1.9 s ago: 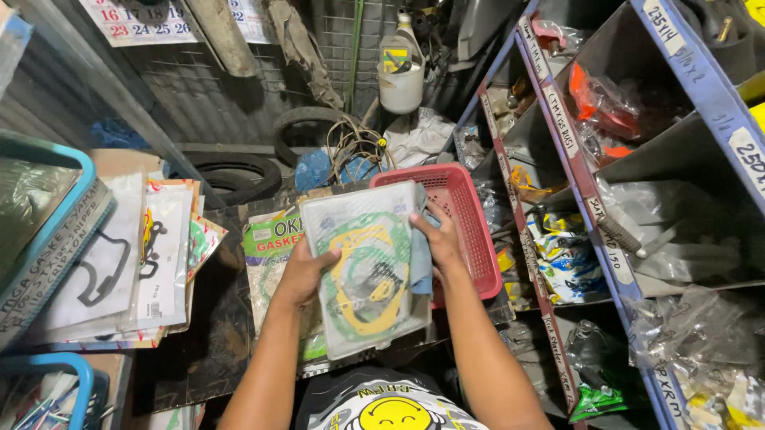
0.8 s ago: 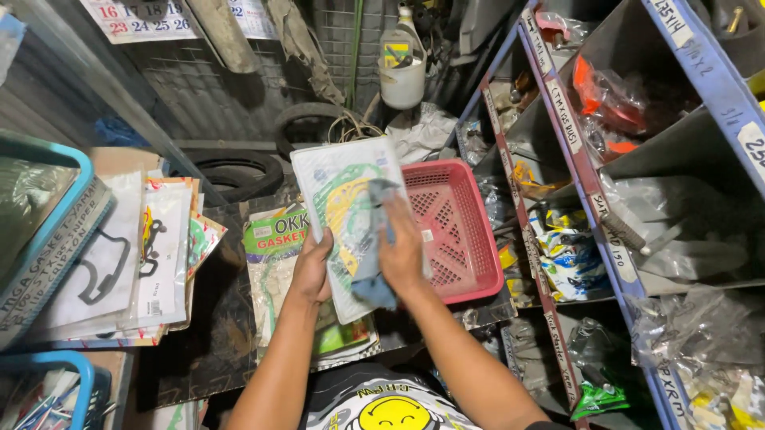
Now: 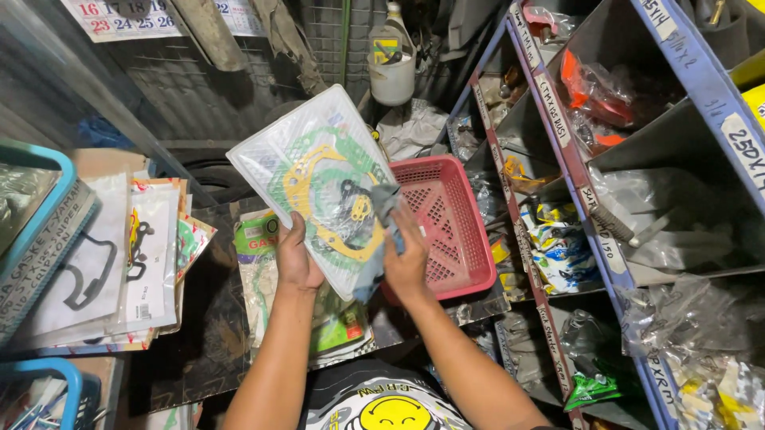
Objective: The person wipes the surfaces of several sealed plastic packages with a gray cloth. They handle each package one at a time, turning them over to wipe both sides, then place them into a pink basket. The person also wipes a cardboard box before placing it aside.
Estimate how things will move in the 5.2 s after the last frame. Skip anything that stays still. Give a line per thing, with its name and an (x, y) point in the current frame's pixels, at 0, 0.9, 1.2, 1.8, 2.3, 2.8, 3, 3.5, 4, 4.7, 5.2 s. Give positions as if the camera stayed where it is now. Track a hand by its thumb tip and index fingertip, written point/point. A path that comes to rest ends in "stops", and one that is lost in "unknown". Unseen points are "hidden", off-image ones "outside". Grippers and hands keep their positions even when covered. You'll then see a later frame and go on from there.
white plastic gasket package with green apple logo: (320, 189) (353, 175) (346, 172) (336, 184) (334, 172) (333, 172) (325, 174) (343, 168) (335, 140) (333, 149) (342, 155)
blue-gray cloth: (379, 239) (403, 250) (352, 266) (383, 231) (336, 227) (339, 234) (421, 219) (385, 261) (405, 224) (360, 225) (402, 237)
left hand: (294, 211)/(297, 194) (321, 220)/(288, 206) (323, 218)/(336, 211) (311, 224)/(330, 210) (310, 224)/(328, 210) (303, 227)/(333, 213) (292, 227)/(315, 209) (332, 235)/(340, 218) (313, 216)/(333, 202) (314, 214)/(347, 208) (290, 220)/(312, 211)
right hand: (386, 231)/(389, 211) (400, 227)/(417, 225) (353, 286)/(351, 265) (380, 221)/(411, 187) (344, 263)/(335, 241) (356, 260)/(350, 243) (420, 217)/(437, 201) (387, 227)/(392, 230) (403, 229)/(407, 221) (369, 254)/(359, 241) (411, 204)/(414, 195)

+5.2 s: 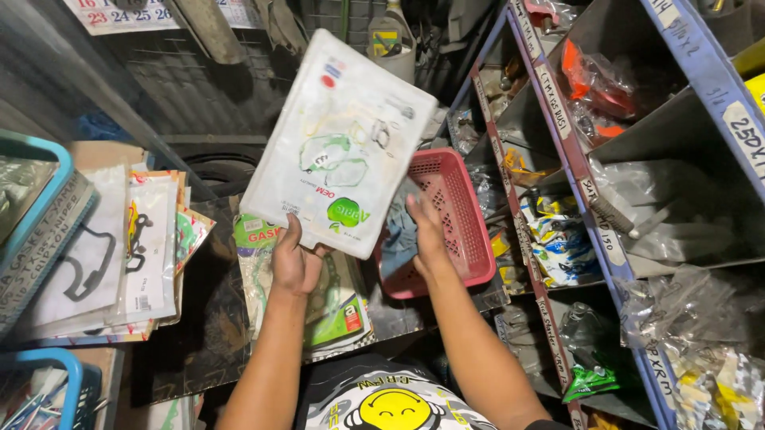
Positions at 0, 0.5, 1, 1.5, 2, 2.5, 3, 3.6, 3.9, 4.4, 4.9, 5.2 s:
white plastic gasket package with green apple logo: (339, 148) (355, 163) (366, 162) (397, 161) (399, 173) (367, 183) (334, 183) (329, 195) (328, 199) (326, 196) (349, 197) (329, 203)
blue-gray cloth: (400, 231) (375, 257) (362, 235) (401, 243) (433, 219) (430, 213) (399, 251) (374, 275) (408, 279) (353, 253) (381, 250) (406, 247)
left hand: (288, 214)/(310, 205) (327, 221)/(325, 212) (334, 220)/(340, 211) (366, 224)/(370, 211) (377, 232)/(382, 215) (339, 237)/(345, 220) (298, 238)/(298, 232) (304, 236)/(319, 220) (317, 237)/(342, 220) (330, 240)/(352, 228) (345, 238)/(377, 222) (337, 239)/(368, 217)
right hand: (409, 197)/(412, 188) (374, 212)/(375, 226) (364, 260)/(355, 249) (413, 260)/(398, 246) (433, 232)/(435, 223) (436, 207)/(435, 206) (403, 215)/(406, 218) (373, 240)/(380, 238) (393, 244)/(400, 246) (356, 269)/(352, 250) (388, 263)/(387, 242) (402, 257)/(407, 244)

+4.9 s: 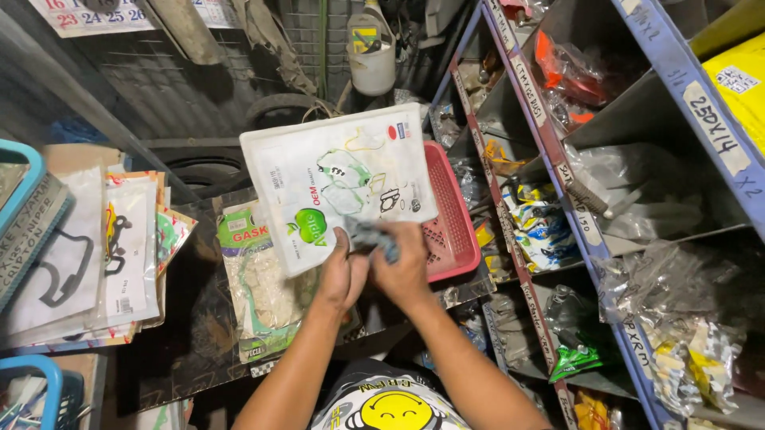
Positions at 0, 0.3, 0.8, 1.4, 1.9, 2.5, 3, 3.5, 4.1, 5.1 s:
white plastic gasket package with green apple logo: (338, 185) (318, 191) (333, 188) (316, 185) (350, 146) (337, 165) (351, 151) (340, 156) (337, 151) (314, 169)
blue-gray cloth: (372, 236) (396, 234) (368, 246) (422, 278) (371, 300) (362, 252) (359, 260) (376, 281) (360, 271) (386, 272)
left hand: (335, 226)/(367, 210) (327, 226)/(357, 204) (331, 231)/(353, 216) (313, 220)/(312, 243) (346, 228)/(351, 221) (319, 222)/(330, 206) (328, 226)/(340, 212) (318, 219)/(332, 192) (314, 226)/(323, 204) (275, 230)/(287, 211)
right hand: (379, 249)/(377, 229) (393, 243)/(397, 230) (360, 246)/(365, 238) (412, 225)/(407, 222) (359, 245)/(357, 251) (360, 245)/(366, 237) (344, 258)/(346, 252) (377, 247)/(379, 240) (349, 271)/(349, 265) (390, 229)/(396, 225)

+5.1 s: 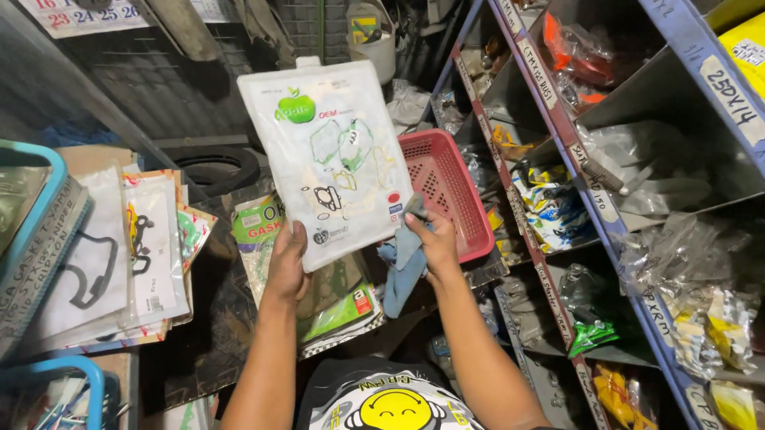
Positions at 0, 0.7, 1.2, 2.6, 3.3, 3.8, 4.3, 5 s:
white plastic gasket package with green apple logo: (329, 161) (311, 166) (326, 166) (419, 160) (415, 198) (417, 196) (413, 198) (422, 199)
blue-gray cloth: (404, 259) (381, 262) (357, 269) (454, 270) (475, 259) (474, 257) (448, 261) (367, 242)
left hand: (295, 223)/(304, 204) (300, 230)/(309, 233) (309, 241)/(320, 219) (404, 216)/(415, 178) (418, 254)/(411, 229) (433, 240)/(430, 236) (434, 244)/(428, 244) (355, 229)/(359, 228)
right hand: (406, 216)/(411, 213) (388, 236)/(403, 224) (354, 256)/(351, 248) (452, 214)/(437, 208) (468, 218)/(466, 208) (458, 215)/(455, 209) (443, 232)/(442, 226) (367, 203)/(365, 195)

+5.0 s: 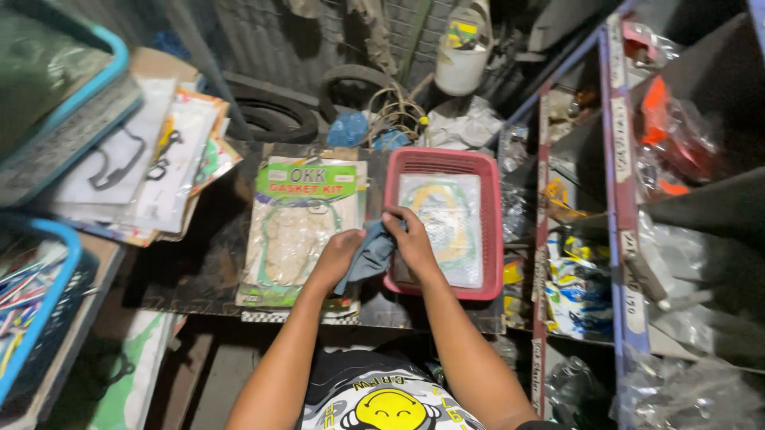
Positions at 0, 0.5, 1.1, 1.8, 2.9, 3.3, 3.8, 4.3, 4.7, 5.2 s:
blue-gray cloth: (369, 253) (330, 260) (324, 254) (333, 232) (390, 209) (381, 203) (371, 211) (382, 206) (388, 210) (346, 196)
green OKK gasket kit package: (301, 234) (310, 238) (302, 239) (357, 227) (367, 225) (367, 222) (370, 224) (370, 222) (373, 229) (384, 237)
left hand: (363, 236)/(369, 236) (265, 246)/(262, 236) (252, 235)/(256, 233) (318, 227)/(317, 211) (333, 223)/(332, 215) (336, 221)/(335, 214) (339, 222)/(339, 216) (338, 221)/(338, 215) (342, 230)/(343, 224) (345, 234)/(348, 227)
right hand: (383, 215)/(385, 207) (330, 250)/(340, 234) (327, 241)/(336, 227) (333, 243)/(330, 218) (393, 202)/(397, 190) (385, 197)/(388, 188) (372, 204)/(375, 189) (385, 202)/(387, 187) (397, 194)/(401, 178) (344, 196)/(338, 175)

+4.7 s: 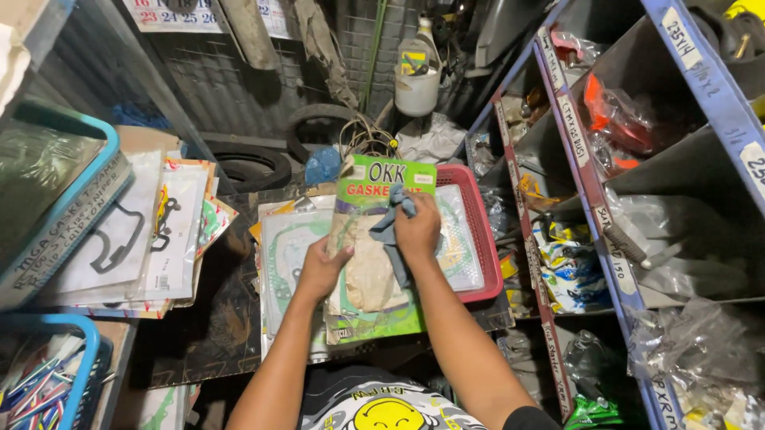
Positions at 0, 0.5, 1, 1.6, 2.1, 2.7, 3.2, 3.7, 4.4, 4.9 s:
blue-gray cloth: (393, 227) (353, 221) (383, 214) (369, 232) (401, 219) (359, 212) (397, 200) (370, 213) (357, 264) (409, 234)
green OKK gasket kit package: (379, 247) (390, 253) (394, 266) (389, 253) (377, 251) (386, 240) (382, 238) (361, 198) (329, 169) (327, 178)
left hand: (354, 253)/(354, 247) (356, 256)/(358, 250) (362, 265)/(363, 261) (355, 257)/(357, 254) (346, 256)/(345, 254) (350, 248)/(348, 247) (354, 241)/(348, 240) (326, 216)/(323, 212) (300, 201)/(285, 199) (299, 208)/(285, 204)
right hand: (399, 210)/(400, 195) (352, 221)/(343, 202) (394, 191)/(395, 177) (370, 216)/(369, 198) (411, 196)/(415, 178) (349, 213)/(356, 190) (407, 200)/(409, 176) (388, 232)/(378, 199) (375, 274)/(364, 254) (413, 233)/(417, 224)

